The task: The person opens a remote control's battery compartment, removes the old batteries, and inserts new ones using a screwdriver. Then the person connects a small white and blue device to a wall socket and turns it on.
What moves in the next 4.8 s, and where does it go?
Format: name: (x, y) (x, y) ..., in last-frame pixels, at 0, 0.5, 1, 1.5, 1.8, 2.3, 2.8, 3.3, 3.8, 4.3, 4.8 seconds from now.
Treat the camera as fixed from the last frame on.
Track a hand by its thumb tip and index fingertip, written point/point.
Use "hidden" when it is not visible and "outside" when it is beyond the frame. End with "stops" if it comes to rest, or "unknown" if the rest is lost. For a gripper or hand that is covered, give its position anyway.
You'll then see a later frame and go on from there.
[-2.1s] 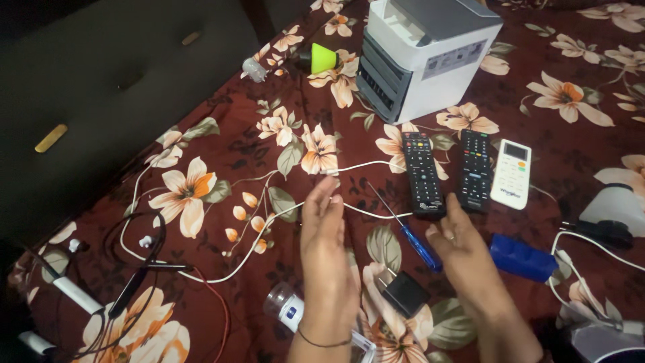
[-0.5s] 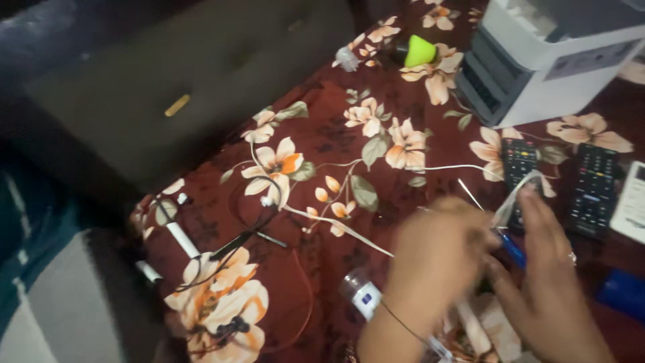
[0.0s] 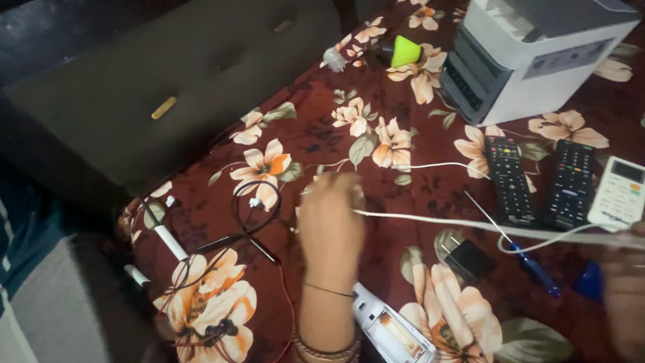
long white USB cable: (464, 222) (453, 236) (408, 228) (411, 268) (405, 260) (400, 242) (422, 316) (450, 266) (464, 255) (459, 252) (459, 256)
left hand: (350, 189)/(359, 178) (454, 208)/(452, 195) (381, 231)/(379, 207) (412, 234)/(396, 208) (413, 240)/(400, 215) (411, 236)/(406, 220) (431, 235)/(420, 212) (418, 160)/(423, 138) (373, 120)/(367, 121) (321, 196)/(326, 197) (568, 348)/(543, 301)
right hand: outside/(639, 251) (519, 237)/(499, 225) (482, 309)/(491, 281) (456, 287)/(455, 239) (449, 259)/(452, 232) (454, 242)/(447, 209) (469, 246)/(471, 192) (467, 228)/(477, 184) (492, 236)/(480, 192) outside outside

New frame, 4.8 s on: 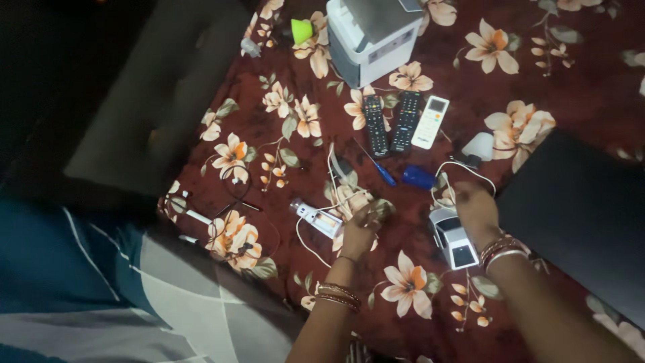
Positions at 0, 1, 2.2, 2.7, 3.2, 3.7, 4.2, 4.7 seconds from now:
white nebulizer body with clear cup: (317, 218) (317, 218) (317, 218) (317, 218) (317, 218) (314, 220) (307, 206) (305, 229)
blue battery cover: (418, 177) (418, 177) (418, 177) (418, 177) (418, 177) (409, 186) (441, 193) (386, 194)
black USB power adapter: (343, 167) (343, 167) (343, 167) (345, 185) (397, 226) stops
short white USB cable: (466, 168) (439, 225) (321, 211) (333, 216) (383, 255) (397, 246) stops
left hand: (375, 224)/(373, 207) (431, 229)/(438, 227) (308, 223)/(301, 216) (309, 222)/(312, 231) (327, 225)/(321, 232) (316, 208)/(316, 218) (322, 210)/(311, 210) (322, 209)/(325, 192)
right hand: (454, 193)/(454, 184) (472, 166)/(462, 165) (342, 181)/(343, 172) (350, 196)/(348, 175) (405, 229)/(400, 214) (405, 196)/(398, 170) (427, 196)/(431, 200) (376, 221)/(382, 184)

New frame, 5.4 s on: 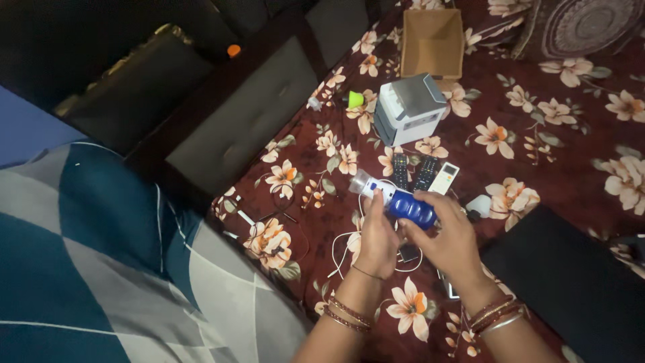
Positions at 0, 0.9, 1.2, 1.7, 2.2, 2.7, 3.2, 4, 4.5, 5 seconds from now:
white nebulizer body with clear cup: (377, 190) (404, 154) (409, 148) (416, 144) (428, 138) (417, 157) (341, 231) (328, 232) (284, 262) (287, 250)
blue battery cover: (412, 209) (444, 182) (450, 184) (441, 178) (442, 175) (424, 193) (350, 259) (332, 259) (292, 292) (302, 278)
black USB power adapter: (408, 252) (408, 252) (408, 252) (408, 252) (408, 252) (408, 252) (405, 247) (369, 283) (385, 311) (405, 309)
long white USB cable: (338, 242) (338, 242) (338, 242) (338, 242) (338, 242) (338, 242) (338, 242) (338, 242) (304, 260) (337, 233)
short white USB cable: (406, 270) (406, 270) (406, 270) (406, 270) (406, 270) (406, 270) (406, 270) (406, 270) (406, 270) (375, 313)
left hand: (376, 192)/(386, 187) (399, 153)/(424, 154) (406, 152)/(421, 151) (428, 151)/(433, 151) (419, 146)/(445, 157) (428, 174)/(422, 160) (352, 244)/(342, 243) (338, 247)/(342, 242) (301, 272)/(296, 272) (305, 258)/(302, 257)
right hand: (405, 223)/(419, 195) (429, 192)/(452, 169) (435, 197)/(461, 173) (431, 204)/(445, 166) (436, 197)/(446, 169) (431, 191)/(427, 175) (413, 247)/(405, 235) (362, 265)/(358, 269) (373, 306)/(380, 303) (398, 296)/(401, 290)

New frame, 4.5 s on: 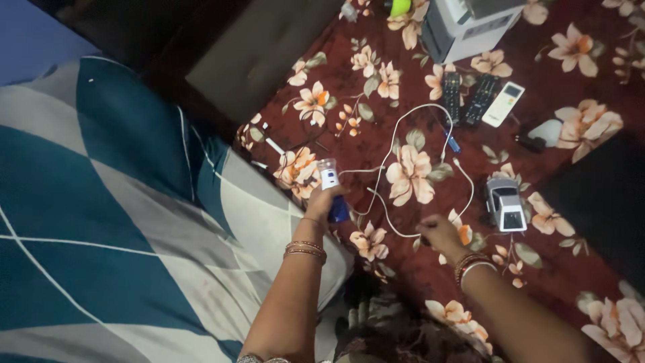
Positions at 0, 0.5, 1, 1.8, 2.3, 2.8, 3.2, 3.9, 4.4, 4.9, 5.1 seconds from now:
white nebulizer body with clear cup: (329, 177) (330, 165) (358, 161) (260, 273) outside outside outside outside outside outside outside
blue battery cover: (338, 209) (347, 195) (375, 194) (285, 327) outside outside outside outside outside outside outside
black USB power adapter: (427, 234) (451, 231) (440, 223) (284, 289) outside outside outside outside outside outside outside
long white USB cable: (391, 146) (399, 137) (402, 135) (366, 165) stops
short white USB cable: (408, 236) (419, 234) (421, 234) (274, 221) outside outside outside outside outside outside outside
left hand: (346, 189)/(339, 190) (350, 174)/(346, 175) (374, 172)/(368, 164) (285, 309)/(296, 257) outside outside outside outside outside outside outside
right hand: (416, 228)/(422, 226) (445, 218)/(447, 213) (430, 213)/(431, 214) (317, 160)/(282, 135) outside outside outside outside outside outside outside

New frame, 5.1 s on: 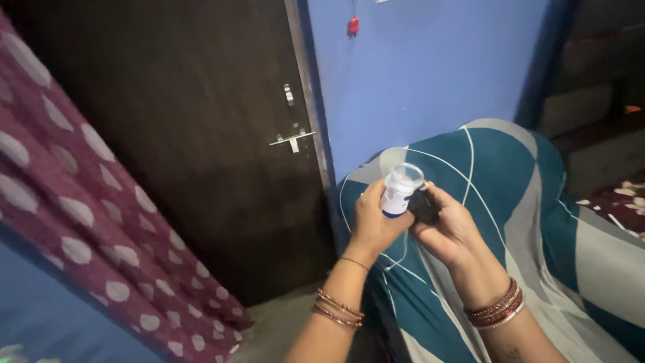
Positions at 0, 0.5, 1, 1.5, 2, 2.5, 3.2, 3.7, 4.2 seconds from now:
white nebulizer body with clear cup: (398, 192) (382, 172) (358, 117) (373, 103) (366, 85) (379, 83) (390, 72) (397, 69) (401, 62)
blue battery cover: (392, 214) (367, 188) hidden hidden hidden hidden hidden hidden hidden
black USB power adapter: (423, 206) (403, 188) (375, 125) (384, 114) (372, 99) (385, 92) (398, 77) (404, 76) (407, 69)
short white USB cable: (405, 247) (392, 236) (385, 161) (413, 85) (400, 75) (376, 119) (400, 112) (411, 118) (410, 115)
left hand: (413, 211)/(403, 181) (391, 191)/(389, 160) (374, 131)/(367, 115) (378, 118)/(377, 103) (366, 101)/(372, 87) (378, 98)/(382, 84) (396, 82)/(390, 72) (400, 82)/(394, 71) (402, 76)/(395, 64)
right hand: (428, 182)/(419, 181) (404, 165)/(393, 161) (409, 107)/(400, 112) (395, 93)/(395, 100) (382, 85)/(386, 91) (393, 80)/(399, 81) (401, 70)/(404, 62) (414, 69)/(407, 67) (410, 63)/(410, 60)

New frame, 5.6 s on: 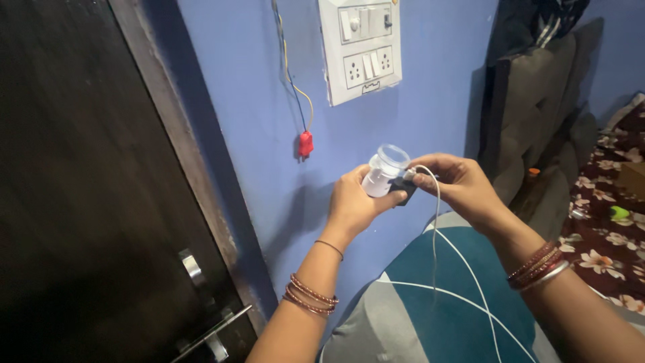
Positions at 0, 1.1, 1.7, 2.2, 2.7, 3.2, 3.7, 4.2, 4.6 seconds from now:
white nebulizer body with clear cup: (383, 172) (349, 183) (350, 180) (346, 158) (366, 169) (355, 179) (354, 185) (343, 181) (335, 178)
blue battery cover: hidden (370, 223) (369, 223) (366, 205) (372, 221) (362, 227) (364, 230) (359, 222) (354, 218)
black USB power adapter: (402, 189) (394, 186) (393, 185) (398, 133) (361, 102) (358, 97) (353, 76) (350, 81) (344, 83)
short white USB cable: (436, 217) (443, 228) (438, 229) (420, 196) (394, 212) (380, 155) (368, 160) (356, 154) (346, 155)
left hand: (404, 197)/(389, 177) (383, 191)/(370, 182) (384, 190)/(372, 180) (376, 171)/(371, 158) (391, 189)/(391, 174) (382, 196)/(383, 177) (380, 199)/(376, 182) (370, 191)/(365, 176) (363, 186)/(358, 172)
right hand: (414, 182)/(405, 171) (420, 184)/(416, 178) (419, 186)/(414, 178) (401, 148)/(403, 123) (367, 115)/(371, 99) (365, 109)/(372, 99) (357, 82)/(359, 65) (355, 86)/(353, 70) (360, 86)/(352, 72)

